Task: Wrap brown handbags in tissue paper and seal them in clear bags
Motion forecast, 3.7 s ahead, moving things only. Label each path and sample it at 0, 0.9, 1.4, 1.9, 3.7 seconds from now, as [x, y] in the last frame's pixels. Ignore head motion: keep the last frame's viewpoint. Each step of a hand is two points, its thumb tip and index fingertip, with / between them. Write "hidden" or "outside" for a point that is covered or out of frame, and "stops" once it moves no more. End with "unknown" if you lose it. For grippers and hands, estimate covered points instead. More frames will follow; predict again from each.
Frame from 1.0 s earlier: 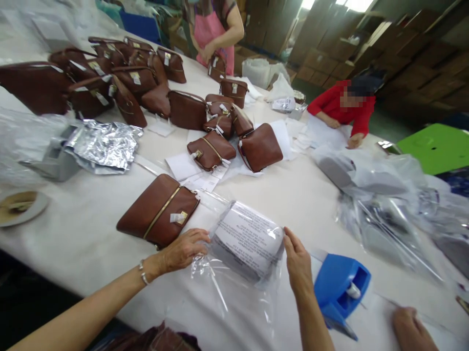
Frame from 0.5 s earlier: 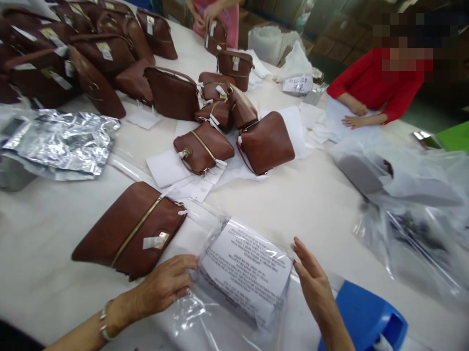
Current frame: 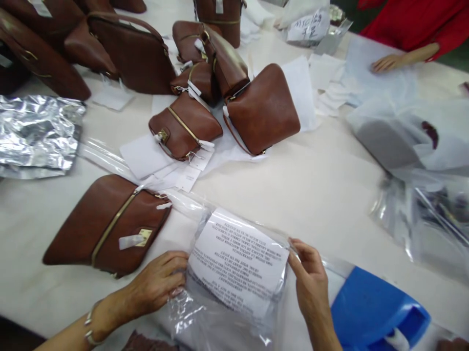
wrapped handbag in clear printed bag: [236, 268] [233, 270] [226, 259] [227, 271] [215, 316]
left hand: [180, 280]/[181, 289] [179, 292]/[187, 258] unknown
right hand: [287, 252]/[291, 248] [263, 233]/[265, 219] [207, 220]/[220, 216] [212, 217]/[217, 204] outside

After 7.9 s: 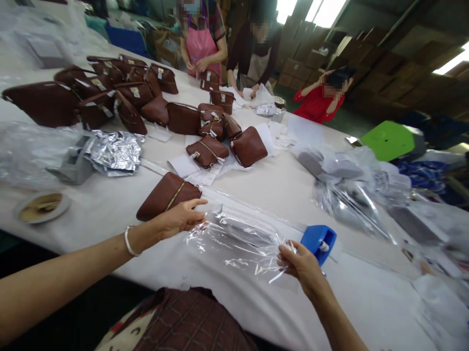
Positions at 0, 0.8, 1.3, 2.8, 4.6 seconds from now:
wrapped handbag in clear printed bag: [240, 237] [254, 216] [251, 205] [243, 224] [247, 223]
left hand: [209, 215]/[209, 205] [231, 200]/[229, 200] [236, 171]/[238, 180] [212, 216]/[212, 218] [241, 232]/[245, 227]
right hand: [280, 243]/[284, 240] [290, 241]/[302, 218] [293, 195]/[284, 200] [270, 248]/[269, 246] [331, 266]/[325, 269]

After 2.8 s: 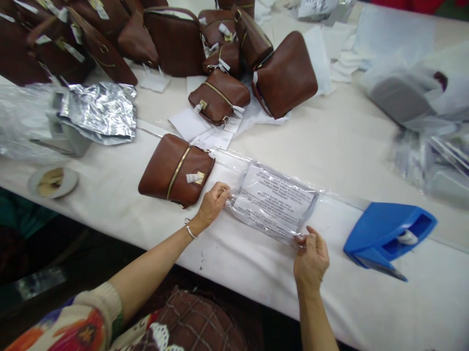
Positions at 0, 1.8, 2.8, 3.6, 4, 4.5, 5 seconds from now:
left hand: [229, 191]/[229, 192] [270, 213]/[275, 207] [268, 214]/[274, 208] [268, 215]/[273, 210] [268, 215]/[273, 210] [259, 216]/[264, 215] [242, 200]/[238, 201]
right hand: [311, 234]/[308, 228] [423, 272]/[400, 267] unknown

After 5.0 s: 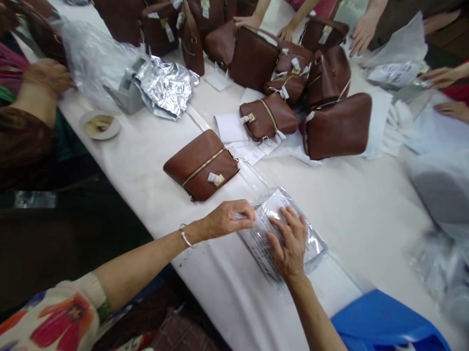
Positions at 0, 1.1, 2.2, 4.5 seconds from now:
left hand: [256, 222]/[251, 221] [250, 203]/[249, 211] [243, 195]/[242, 203] [249, 199]/[244, 197]
right hand: [269, 231]/[271, 220] [267, 228]/[267, 229] [258, 235]/[255, 233] unknown

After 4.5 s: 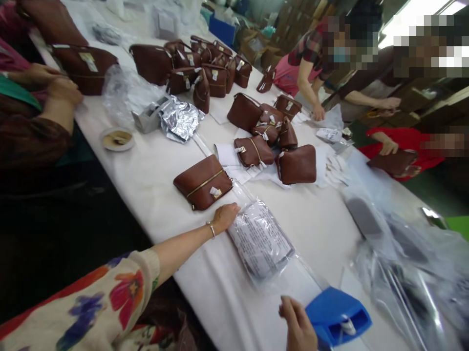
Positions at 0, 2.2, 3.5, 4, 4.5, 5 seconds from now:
wrapped handbag in clear printed bag: [260, 242] [256, 239] [243, 251] stops
left hand: [239, 213]/[235, 211] [241, 195]/[238, 201] [235, 216]/[238, 209] [243, 218]/[244, 210] [241, 218]/[244, 209] [239, 217]/[245, 210]

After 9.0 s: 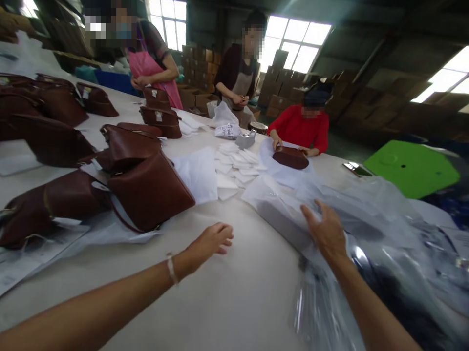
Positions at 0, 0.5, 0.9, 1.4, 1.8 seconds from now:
handbag wrapped in white tissue: [286, 214] [283, 233] [178, 330] hidden hidden
left hand: [230, 232]/[232, 237] [270, 225]/[265, 229] [160, 307]/[178, 266] unknown
right hand: [303, 209]/[313, 201] [280, 207]/[288, 214] [222, 269]/[236, 292] unknown

